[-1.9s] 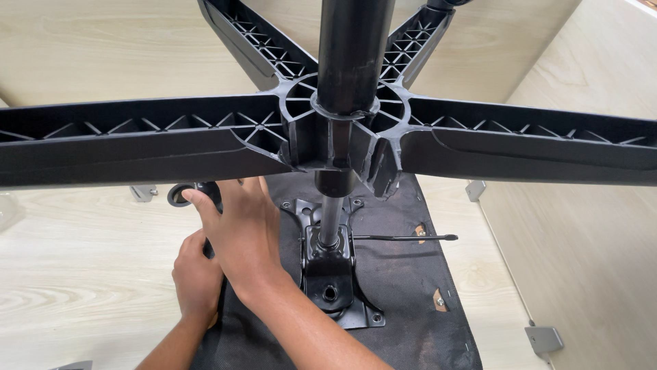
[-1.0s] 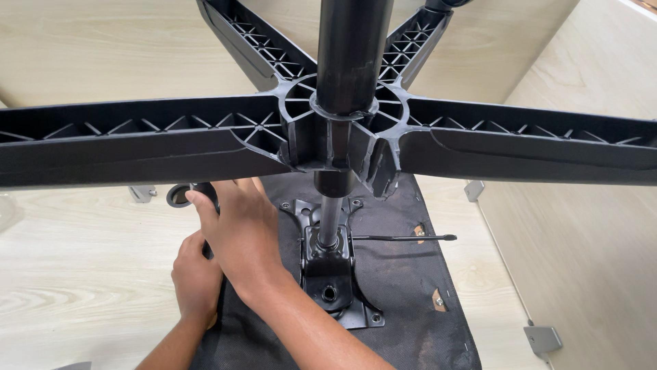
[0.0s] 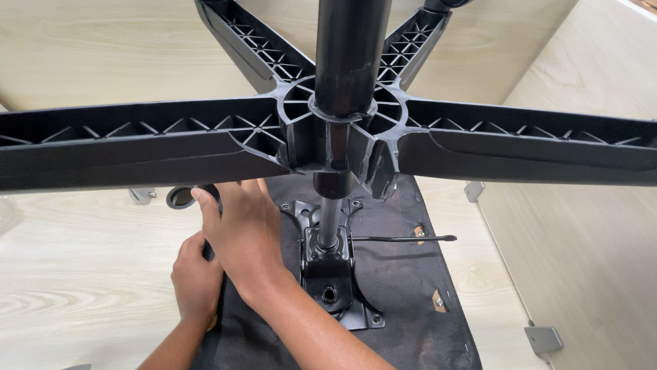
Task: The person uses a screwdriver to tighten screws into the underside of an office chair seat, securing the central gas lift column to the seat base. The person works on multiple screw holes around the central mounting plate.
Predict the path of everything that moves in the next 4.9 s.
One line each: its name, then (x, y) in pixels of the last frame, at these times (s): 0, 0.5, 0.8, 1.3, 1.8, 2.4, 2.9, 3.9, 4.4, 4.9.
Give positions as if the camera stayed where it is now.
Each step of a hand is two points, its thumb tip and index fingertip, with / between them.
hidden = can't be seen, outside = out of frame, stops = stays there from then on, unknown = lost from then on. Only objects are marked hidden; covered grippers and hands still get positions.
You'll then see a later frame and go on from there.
left hand: (230, 243)/(210, 233) (228, 245)/(212, 233) (228, 246)/(215, 244) (224, 246)/(217, 244) (229, 245)/(213, 236) (229, 246)/(212, 235) (228, 247)/(219, 247) (229, 245)/(214, 236) stops

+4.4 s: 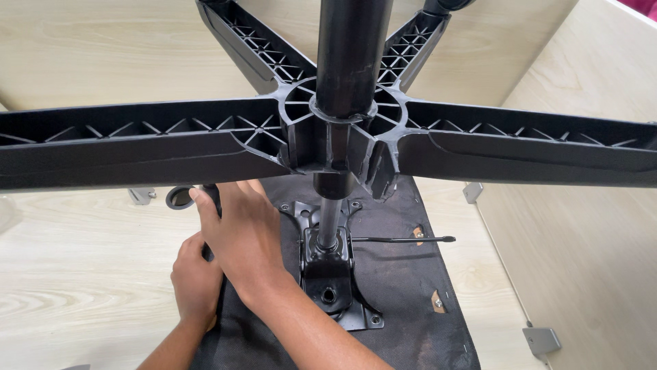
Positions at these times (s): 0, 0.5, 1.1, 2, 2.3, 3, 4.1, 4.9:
right hand: (195, 195)/(212, 199) (195, 197)/(211, 191) (196, 190)/(204, 189) (192, 192)/(207, 192) (189, 194)/(210, 203) (190, 197)/(208, 188) stops

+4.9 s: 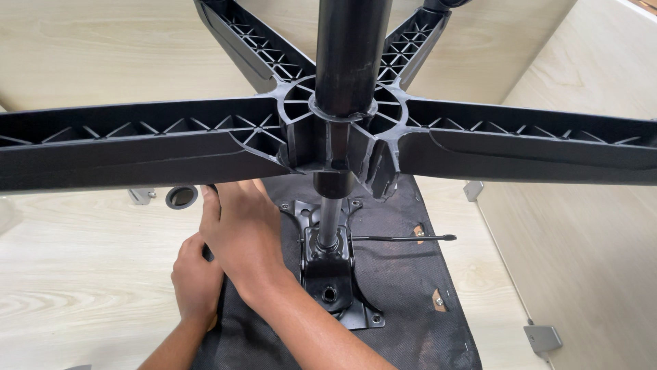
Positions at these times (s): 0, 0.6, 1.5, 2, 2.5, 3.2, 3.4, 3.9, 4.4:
black-handled screwdriver: (212, 190) (218, 195) (217, 191) (221, 194) (244, 199) (271, 192) (266, 202) (274, 201) (277, 230)
right hand: (204, 187)/(209, 192) (196, 196)/(214, 191) (205, 189)/(215, 194) (201, 192)/(219, 188) (234, 183)/(232, 171) (252, 200)/(239, 194) (252, 203)/(251, 188) (259, 191)/(255, 180) (268, 233)/(263, 228)

